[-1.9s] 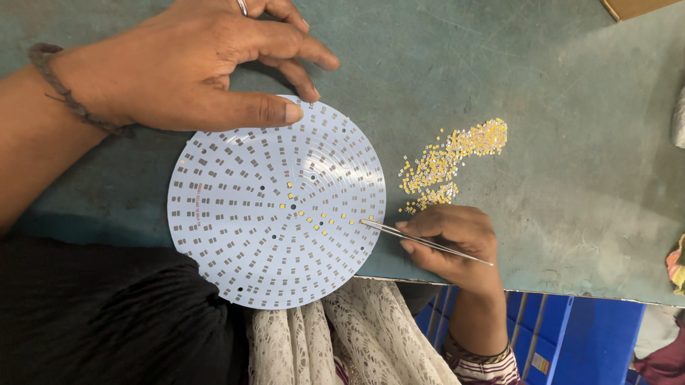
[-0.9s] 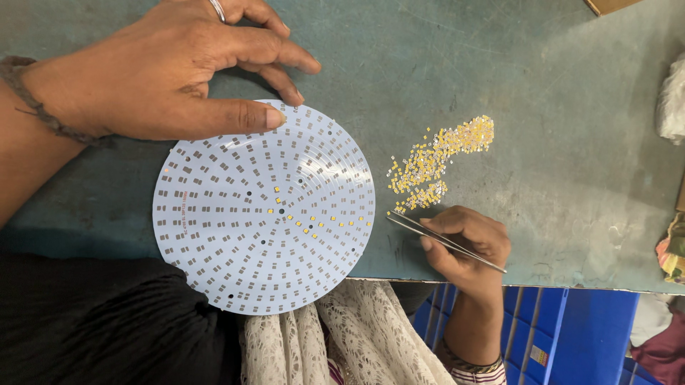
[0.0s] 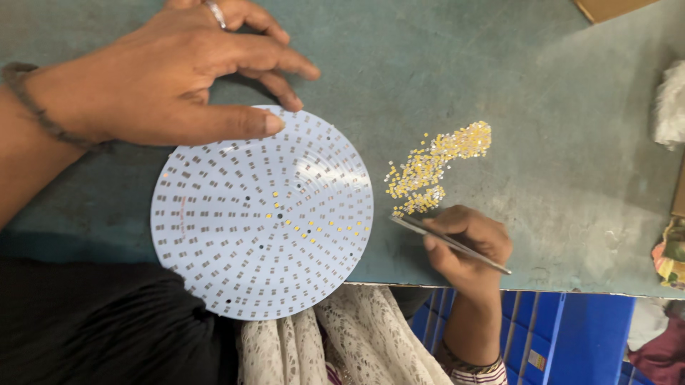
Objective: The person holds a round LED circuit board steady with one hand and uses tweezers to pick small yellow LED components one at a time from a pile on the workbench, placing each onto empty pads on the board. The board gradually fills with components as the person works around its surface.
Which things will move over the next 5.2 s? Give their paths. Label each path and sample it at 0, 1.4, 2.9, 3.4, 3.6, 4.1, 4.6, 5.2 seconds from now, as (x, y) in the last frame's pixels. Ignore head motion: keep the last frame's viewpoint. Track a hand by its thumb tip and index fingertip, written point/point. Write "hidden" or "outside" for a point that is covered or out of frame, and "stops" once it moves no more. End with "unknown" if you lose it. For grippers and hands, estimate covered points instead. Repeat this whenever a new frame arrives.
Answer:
metal tweezers: (452, 245) (456, 243) (436, 252) (433, 254) (435, 255) (439, 253) (443, 254) (420, 268)
small yellow LED chip: hidden hidden (375, 223) (373, 224) (373, 227) (379, 226) (381, 225) (359, 243)
right hand: (423, 234)/(431, 227) (430, 235)/(438, 230) (410, 244)/(421, 241) (408, 247)/(420, 243) (411, 250)/(423, 244) (414, 245)/(424, 240) (419, 244)/(429, 239) (394, 262)/(408, 259)

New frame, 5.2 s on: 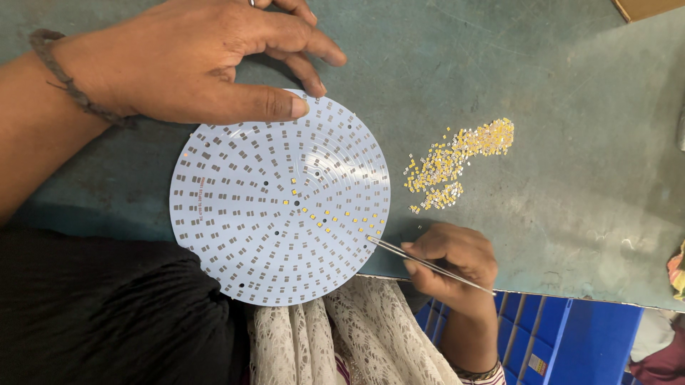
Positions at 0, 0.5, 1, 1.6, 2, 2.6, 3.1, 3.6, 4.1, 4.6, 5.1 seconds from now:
metal tweezers: (431, 265) (465, 250) (459, 264) (430, 256) (432, 254) (433, 268) (461, 264) (455, 262) (452, 264) (434, 265) (412, 269)
small yellow LED chip: hidden hidden (410, 219) (380, 210) (382, 208) (373, 235) hidden hidden hidden hidden hidden
small yellow LED chip: hidden hidden hidden hidden hidden hidden (409, 221) (404, 220) (400, 222) (376, 229) (353, 233)
left hand: (300, 115)/(335, 55) (293, 118)/(327, 59) (280, 110)/(317, 55) (286, 110)/(323, 56) (289, 111)/(324, 56) (293, 104)/(328, 50) (282, 107)/(323, 56) (282, 106)/(323, 57) (281, 105)/(315, 54) (292, 104)/(331, 50) (293, 105)/(329, 51)
right hand: (404, 258)/(419, 256) (444, 232)/(452, 229) (439, 244)/(445, 243) (408, 243)/(420, 238) (411, 241)/(422, 234) (405, 257)/(420, 256) (439, 249)/(449, 246) (432, 247)/(443, 246) (429, 253)/(439, 245) (407, 253)/(417, 250) (388, 262)/(403, 258)

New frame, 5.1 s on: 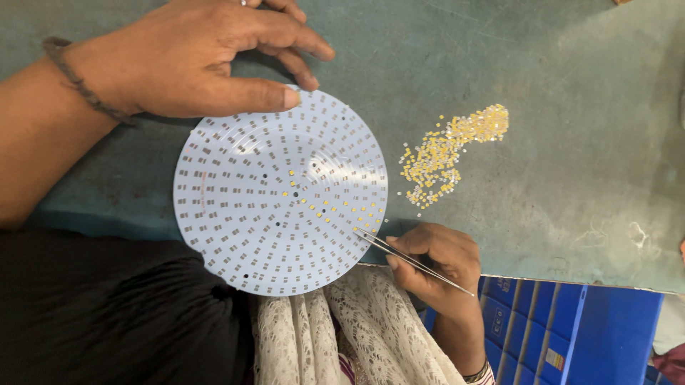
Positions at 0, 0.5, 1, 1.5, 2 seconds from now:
metal tweezers: (415, 262) (495, 249) (453, 268) (436, 266) (426, 271)
small yellow LED chip: hidden hidden (394, 220) (394, 220) (377, 222)
left hand: (289, 104)/(321, 51) (272, 114)/(310, 58) (271, 113)/(305, 61) (271, 112)/(307, 60) (284, 104)/(317, 53)
right hand: (391, 256)/(406, 251) (477, 224)/(478, 225) (435, 244)/(442, 245) (415, 249)/(429, 248) (402, 250)/(417, 257)

